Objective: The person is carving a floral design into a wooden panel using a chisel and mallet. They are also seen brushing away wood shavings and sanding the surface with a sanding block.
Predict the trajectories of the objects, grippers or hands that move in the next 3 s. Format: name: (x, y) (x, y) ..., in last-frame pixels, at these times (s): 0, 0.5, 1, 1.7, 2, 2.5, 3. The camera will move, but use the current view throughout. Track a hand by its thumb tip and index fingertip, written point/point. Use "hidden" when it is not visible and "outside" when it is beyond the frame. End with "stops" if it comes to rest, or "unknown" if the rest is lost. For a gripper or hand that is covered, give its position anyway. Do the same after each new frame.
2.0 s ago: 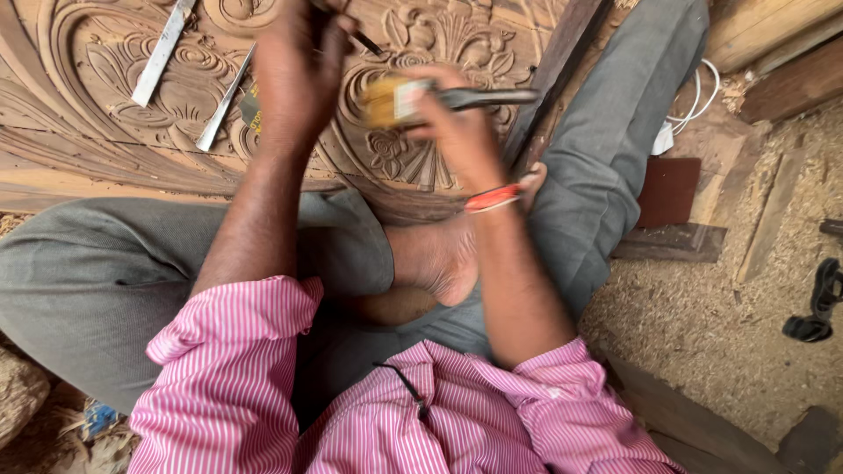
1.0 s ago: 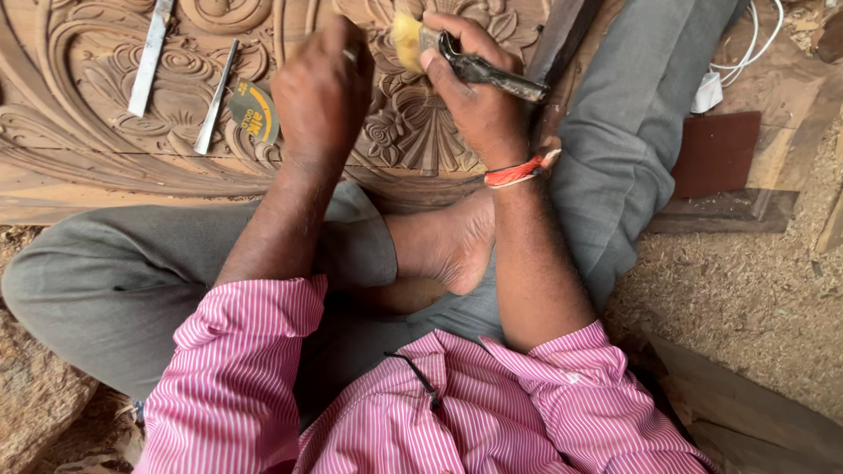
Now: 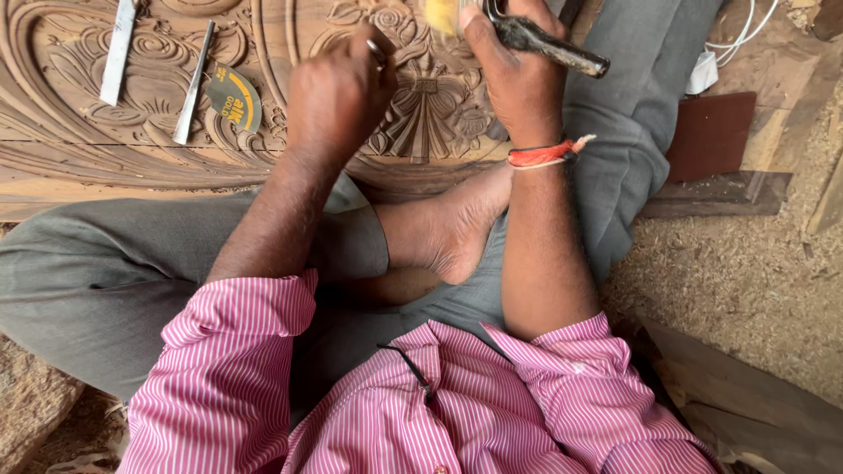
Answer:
paintbrush with black handle and yellow bristles: (507, 30) (493, 32) (495, 55) (518, 42) (510, 42) (505, 34) (518, 36)
thin dark carving chisel: (375, 51) (375, 19) hidden hidden hidden hidden (294, 41)
left hand: (381, 50)/(370, 45) (376, 33)/(370, 19) (353, 21)/(348, 29) unknown
right hand: (468, 16)/(480, 10) (456, 21)/(473, 18) (454, 46)/(458, 24) (484, 24)/(485, 14) (478, 23)/(480, 15) (472, 16)/outside (486, 13)/outside

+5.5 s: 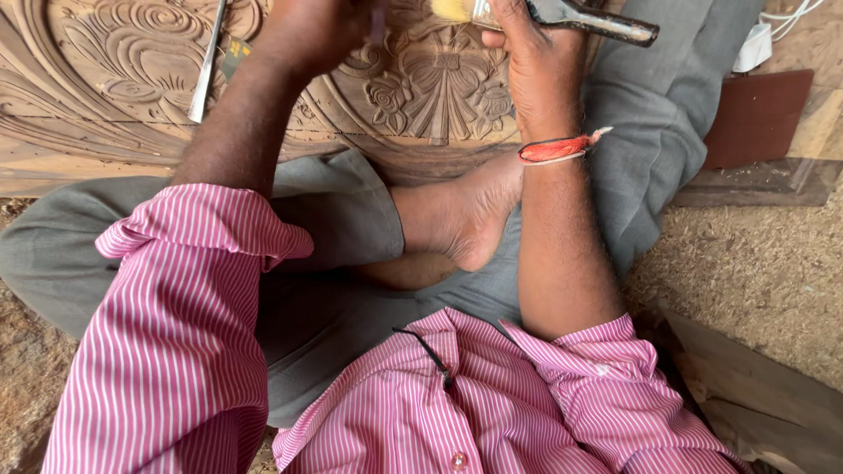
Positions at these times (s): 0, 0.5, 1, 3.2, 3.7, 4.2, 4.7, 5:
paintbrush with black handle and yellow bristles: (543, 12) (544, 7) (490, 35) (444, 51) (435, 75) (491, 48) (541, 20) (449, 33)
wide flat steel chisel: (378, 24) (370, 39) (358, 60) hidden hidden hidden (324, 119) (269, 66)
left hand: outside/(368, 6) (398, 52)/(393, 49) (390, 62)/(404, 53) (330, 9)/(320, 18) (299, 11)/(304, 35) (336, 37)/(333, 35) (351, 101)/(359, 78) (307, 44)/(308, 36)
right hand: outside outside (456, 10)/(474, 18) (419, 42)/(421, 37) (403, 64)/(403, 48) (454, 38)/(458, 37) (486, 15)/(486, 4) (431, 17)/(423, 20)

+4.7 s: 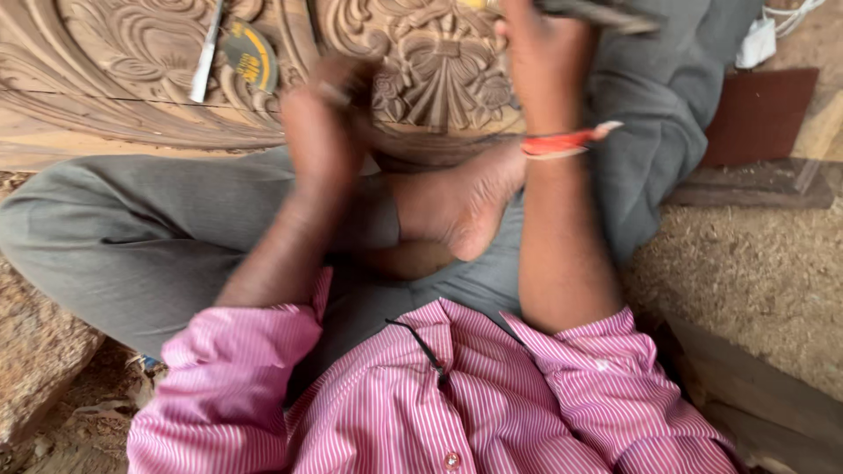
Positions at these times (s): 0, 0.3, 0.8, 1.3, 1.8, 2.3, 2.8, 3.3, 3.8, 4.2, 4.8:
paintbrush with black handle and yellow bristles: (560, 7) (464, 16) (478, 8) (491, 16) (479, 15) (451, 22) outside outside outside outside outside
wide flat steel chisel: (337, 95) (285, 37) (268, 10) (280, 20) (267, 16) (259, 13) (296, 25) (317, 25) outside outside outside
left hand: (361, 82)/(370, 58) (319, 18)/(320, 10) outside outside outside outside (329, 7)/outside (360, 29)/(357, 18) outside outside outside
right hand: outside outside/(438, 0) (446, 1)/outside outside outside (417, 10)/(416, 5) outside outside outside outside outside

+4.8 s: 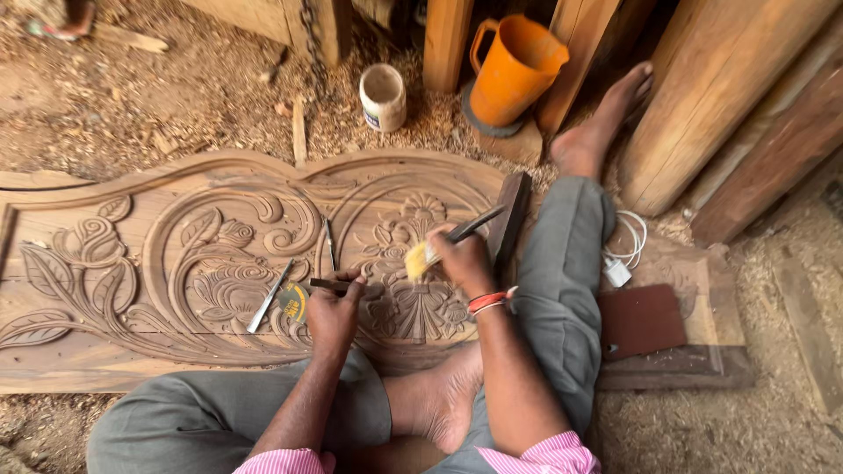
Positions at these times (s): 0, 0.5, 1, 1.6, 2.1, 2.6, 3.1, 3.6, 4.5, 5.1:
paintbrush with black handle and yellow bristles: (450, 238) (462, 245) (457, 259) (430, 267) (413, 274) (416, 291) (428, 319) (510, 283) stops
wide flat steel chisel: (342, 287) (333, 284) (323, 282) (323, 283) (313, 283) (306, 279) (329, 285) (401, 330) (394, 342) (434, 392)
left hand: (360, 279)/(354, 274) (351, 277)/(348, 270) (340, 273)/(337, 266) (341, 274)/(338, 268) (331, 271)/(327, 265) (320, 266)/(315, 258) (345, 278)/(342, 268) (415, 324)/(421, 316) (411, 337)/(417, 330) (428, 371)/(422, 372)
right hand: (434, 233)/(432, 231) (445, 235)/(446, 228) (442, 248)/(442, 237) (412, 259)/(411, 252) (394, 273)/(389, 262) (396, 291)/(397, 285) (412, 320)/(406, 319) (502, 268)/(500, 258) stops

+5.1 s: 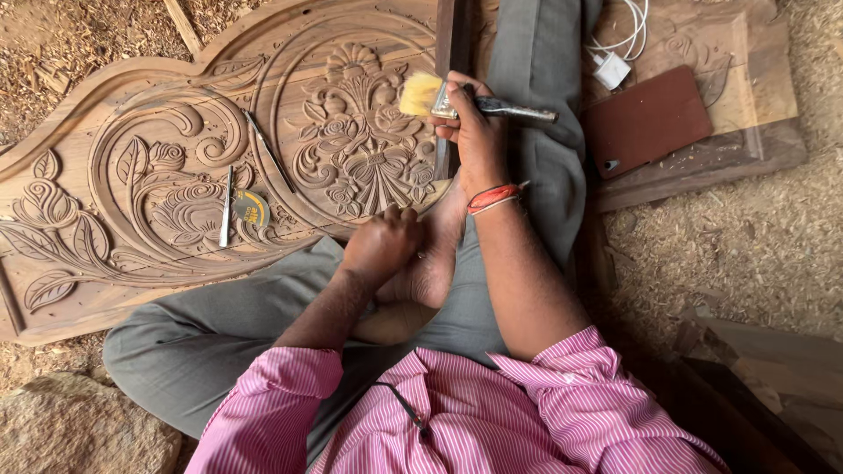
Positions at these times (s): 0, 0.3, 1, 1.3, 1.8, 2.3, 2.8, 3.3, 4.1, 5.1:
paintbrush with black handle and yellow bristles: (472, 103) (475, 104) (474, 102) (470, 102) (444, 123) (382, 166) (385, 160) (373, 149) (348, 185) (377, 145)
wide flat steel chisel: (415, 253) (389, 246) (362, 210) (357, 248) (339, 224) (236, 195) (232, 197) (234, 194) (236, 193) (252, 195)
left hand: (404, 234)/(399, 237) (392, 241)/(395, 234) (376, 210)/(390, 202) (367, 247)/(374, 243) (355, 222)/(355, 219) (256, 183)/(254, 180) (251, 182)/(247, 178) (252, 183)/(250, 181) (258, 181)/(253, 178) (270, 190)/(265, 183)
right hand: (453, 85)/(449, 80) (458, 85)/(452, 78) (460, 87)/(452, 80) (456, 89)/(451, 82) (419, 118)/(420, 99) (358, 163)/(352, 153) (366, 155)/(359, 148) (355, 142)/(352, 128) (330, 188)/(322, 174) (354, 141)/(351, 126)

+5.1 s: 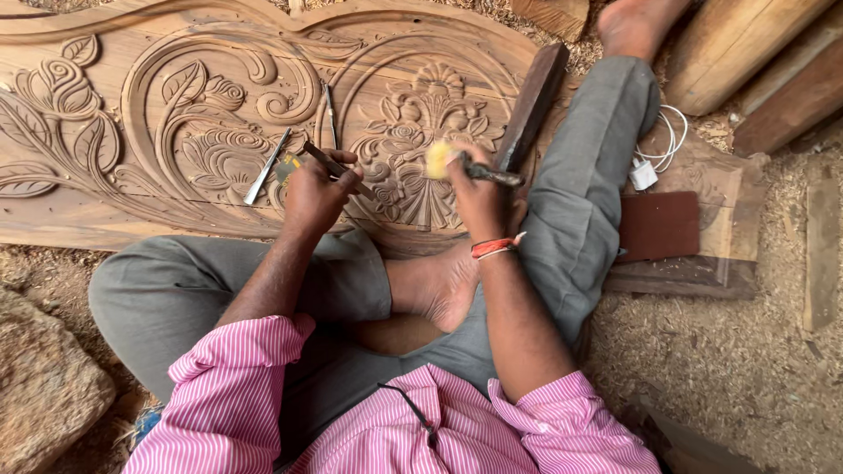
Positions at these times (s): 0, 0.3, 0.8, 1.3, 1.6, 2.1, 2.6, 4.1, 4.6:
paintbrush with black handle and yellow bristles: (469, 169) (438, 199) (538, 164) (541, 170) (542, 169) (539, 170) (497, 172) (428, 154) (428, 154)
wide flat steel chisel: (337, 169) (329, 167) (409, 194) (399, 205) (417, 213) (427, 242) hidden (388, 195) (388, 195)
left hand: (357, 170)/(350, 163) (356, 169)/(346, 161) (433, 193)/(439, 188) (432, 204)/(436, 201) (445, 211)/(450, 206) (451, 234)/(457, 231) (357, 167)/(346, 157) (350, 165)/(342, 155) (331, 156)/(322, 160)
right hand: (452, 157)/(452, 144) (424, 192)/(417, 187) (536, 148)/(537, 135) (540, 148)/(537, 138) (541, 150)/(541, 139) (538, 150)/(536, 139) (480, 160)/(485, 163) (500, 147)/(512, 115) (708, 332)/(716, 332)

